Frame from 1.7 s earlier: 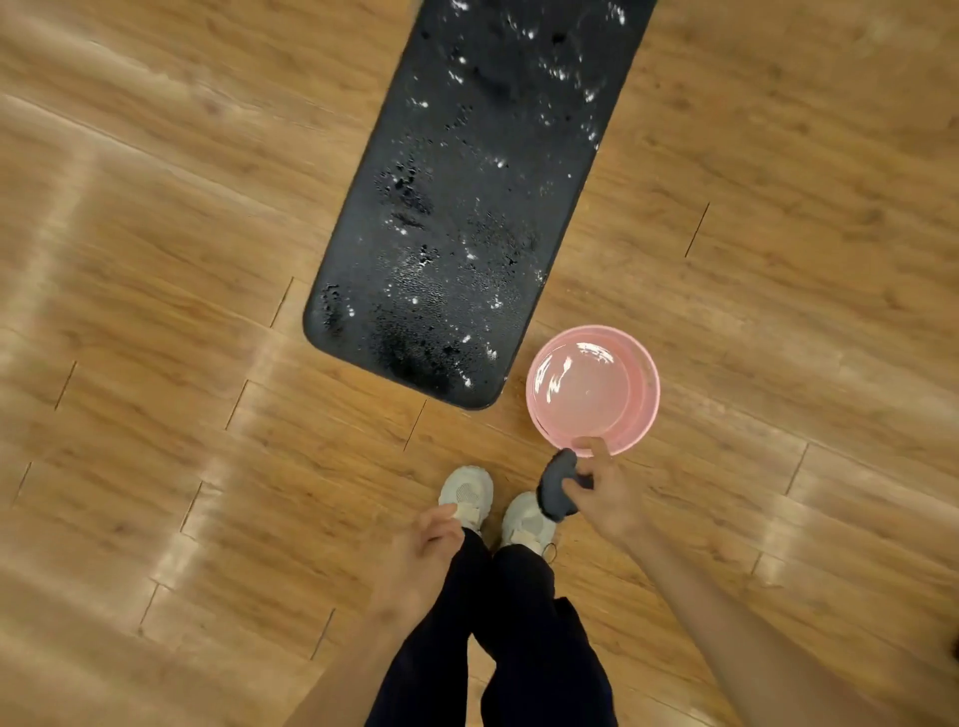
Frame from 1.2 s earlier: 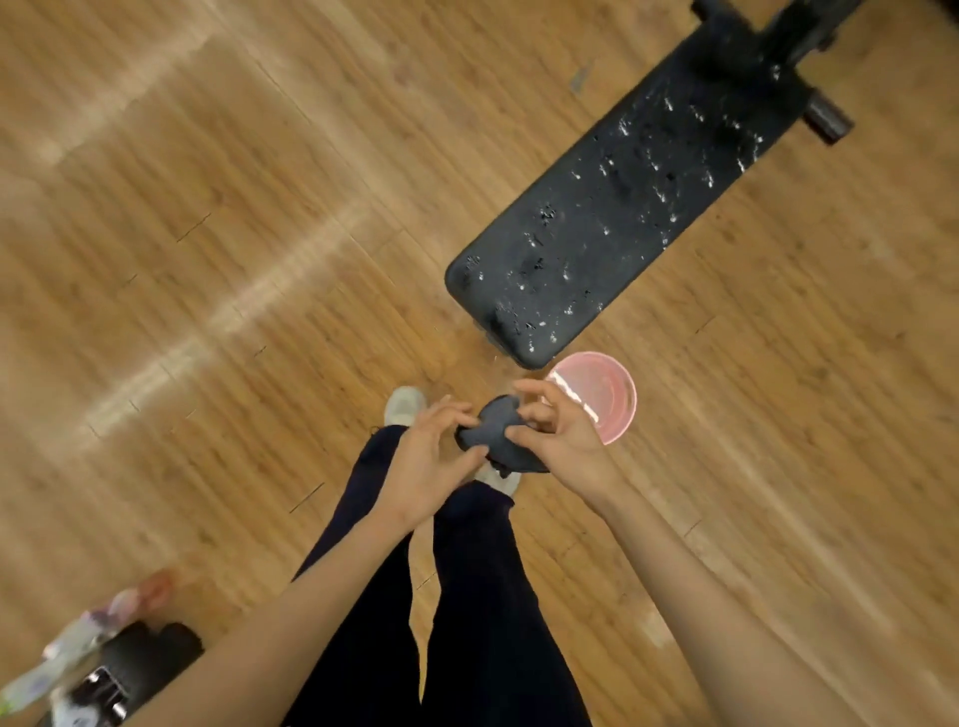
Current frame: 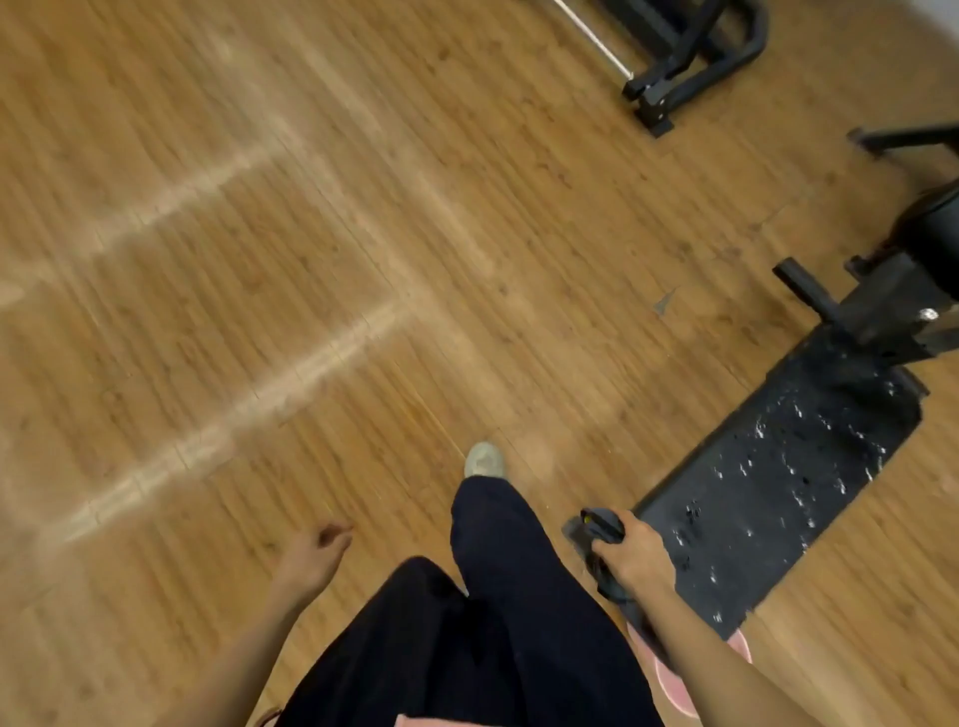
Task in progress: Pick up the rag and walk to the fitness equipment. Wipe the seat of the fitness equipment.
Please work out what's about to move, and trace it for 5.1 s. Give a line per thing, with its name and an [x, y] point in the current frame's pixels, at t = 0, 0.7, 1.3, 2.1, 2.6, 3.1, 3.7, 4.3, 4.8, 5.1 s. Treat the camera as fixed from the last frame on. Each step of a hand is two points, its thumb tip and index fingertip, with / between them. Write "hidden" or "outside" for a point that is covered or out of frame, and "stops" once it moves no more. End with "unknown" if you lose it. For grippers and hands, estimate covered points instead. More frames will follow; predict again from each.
dark gray rag: [604, 546] [513, 214] [552, 35] outside outside outside outside stops
left hand: [348, 531]/[349, 531] [293, 168]/[298, 177] outside/[348, 4] outside outside outside outside stops
right hand: [593, 537]/[601, 513] [504, 203]/[516, 201] [544, 22]/[554, 29] outside outside outside outside outside outside outside

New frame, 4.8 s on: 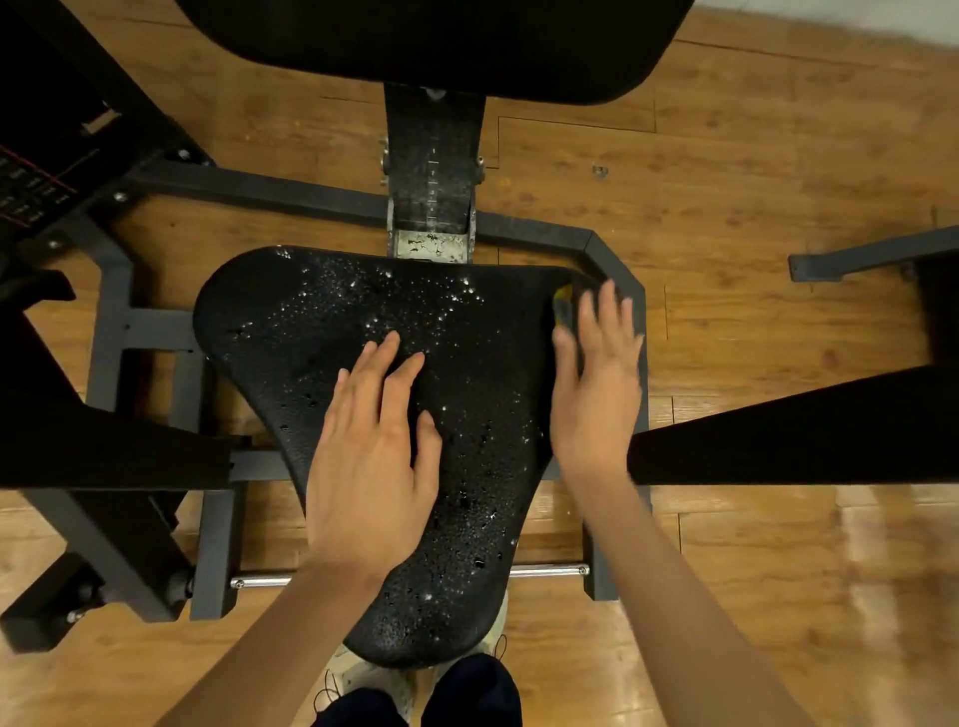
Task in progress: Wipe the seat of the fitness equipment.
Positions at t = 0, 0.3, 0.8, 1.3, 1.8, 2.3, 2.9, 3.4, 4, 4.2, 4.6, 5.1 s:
dark gray rag: [572, 315] [540, 252] [483, 257] [432, 308] [420, 379] [451, 364] [381, 272] [283, 262] [234, 280] [266, 327] [247, 366] [226, 364]
left hand: [421, 410]/[410, 353] [421, 406]/[412, 351] [421, 411]/[410, 354] [345, 433]/[301, 369] [350, 441]/[298, 380] [348, 442]/[296, 377] [339, 441]/[280, 379] [336, 443]/[272, 382] [336, 490]/[267, 436] [341, 487]/[270, 434] [306, 525]/[233, 478] [321, 546]/[252, 507]
right hand: [561, 330]/[586, 291] [537, 252]/[549, 228] [475, 262]/[483, 227] [431, 329]/[439, 284] [417, 400]/[423, 342] [453, 395]/[460, 339] [376, 293]/[388, 246] [284, 276]/[284, 232] [240, 301]/[229, 256] [272, 344]/[259, 296] [262, 395]/[233, 351] [240, 372]/[208, 333]

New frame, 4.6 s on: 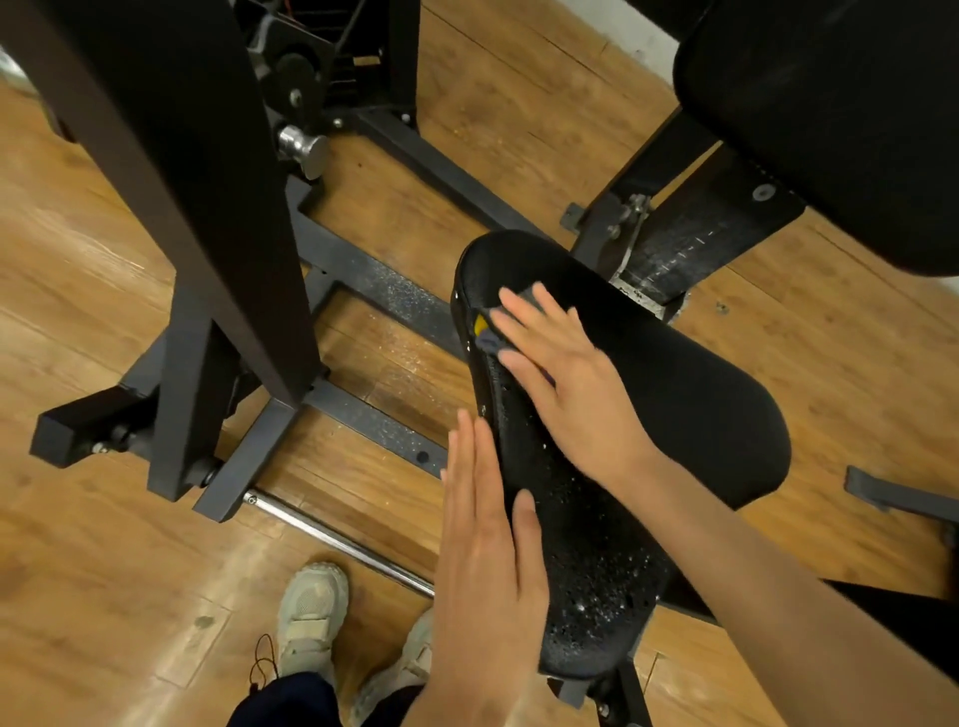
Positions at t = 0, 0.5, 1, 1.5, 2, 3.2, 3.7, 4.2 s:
dark gray rag: [503, 322] [477, 310] [516, 286] [524, 326] [544, 428] [559, 578] [532, 585] [616, 535]
left hand: [523, 484]/[476, 410] [519, 510]/[482, 443] [507, 532]/[480, 457] [502, 530]/[480, 457] [505, 533]/[483, 461] [488, 546]/[482, 473] [465, 566]/[482, 492] [566, 606]/[566, 517]
right hand: [505, 352]/[494, 303] [489, 323]/[477, 278] [521, 298]/[524, 257] [520, 347]/[531, 301] [547, 464]/[550, 403] [539, 620]/[558, 556] [515, 623]/[507, 549] [624, 568]/[617, 510]

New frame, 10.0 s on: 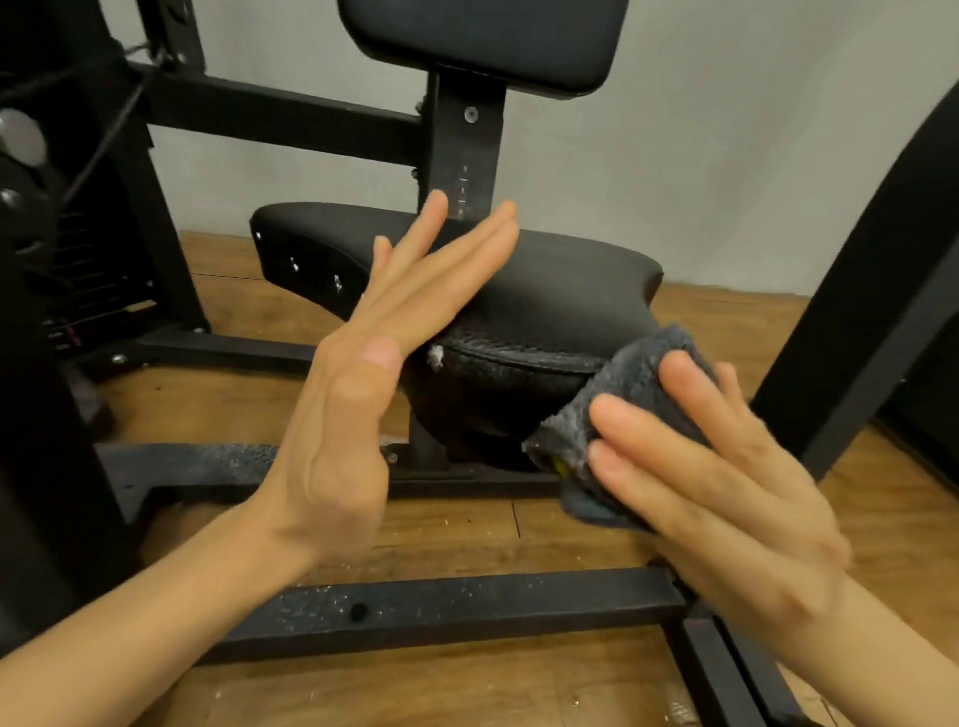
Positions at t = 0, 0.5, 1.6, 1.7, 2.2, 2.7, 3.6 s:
dark gray rag: [622, 427] [504, 358] [401, 351] [409, 301] [371, 295] [335, 277] [316, 255]
left hand: [492, 265]/[489, 185] [401, 323]/[452, 244] [339, 279]/[351, 205] [332, 275]/[347, 200] [299, 250]/[277, 181] [279, 253]/[234, 205] [239, 278]/[251, 233]
right hand: [599, 448]/[584, 377] [481, 391]/[456, 304] [419, 439]/[339, 350] [387, 364]/[371, 322] [395, 325]/[381, 299] [374, 341]/[343, 279] [351, 319]/[298, 264]

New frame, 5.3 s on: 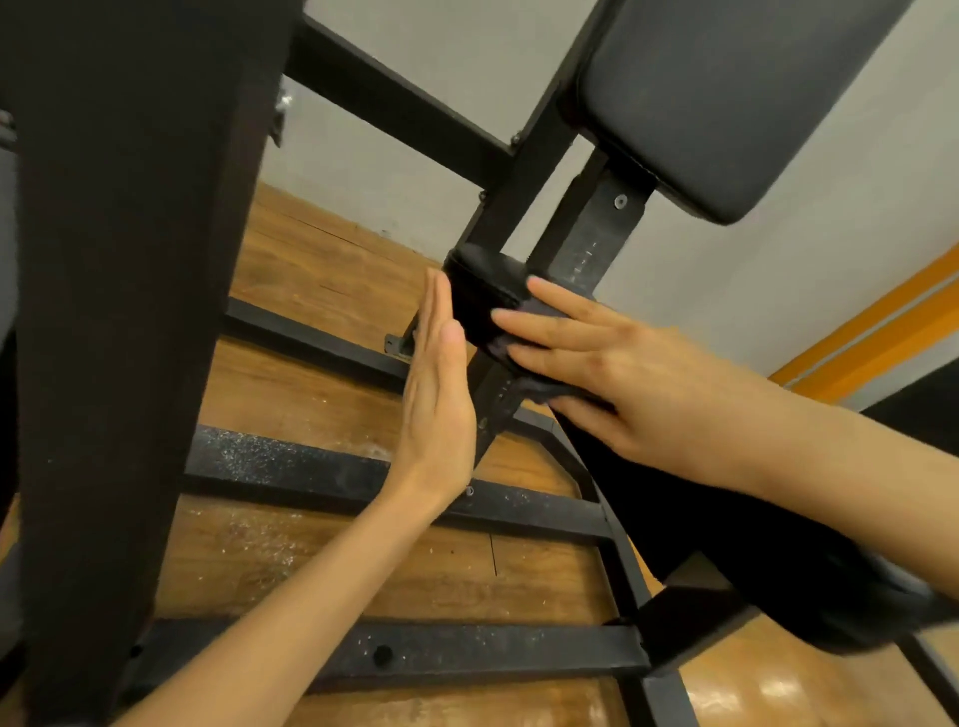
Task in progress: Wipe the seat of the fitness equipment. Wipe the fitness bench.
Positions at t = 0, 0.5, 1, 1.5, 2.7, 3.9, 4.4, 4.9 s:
dark gray rag: [542, 348] [661, 441] [822, 566] [843, 562] hidden hidden hidden hidden
left hand: [455, 314]/[441, 262] [563, 378]/[541, 284] [742, 422]/[723, 333] outside/[900, 447] unknown

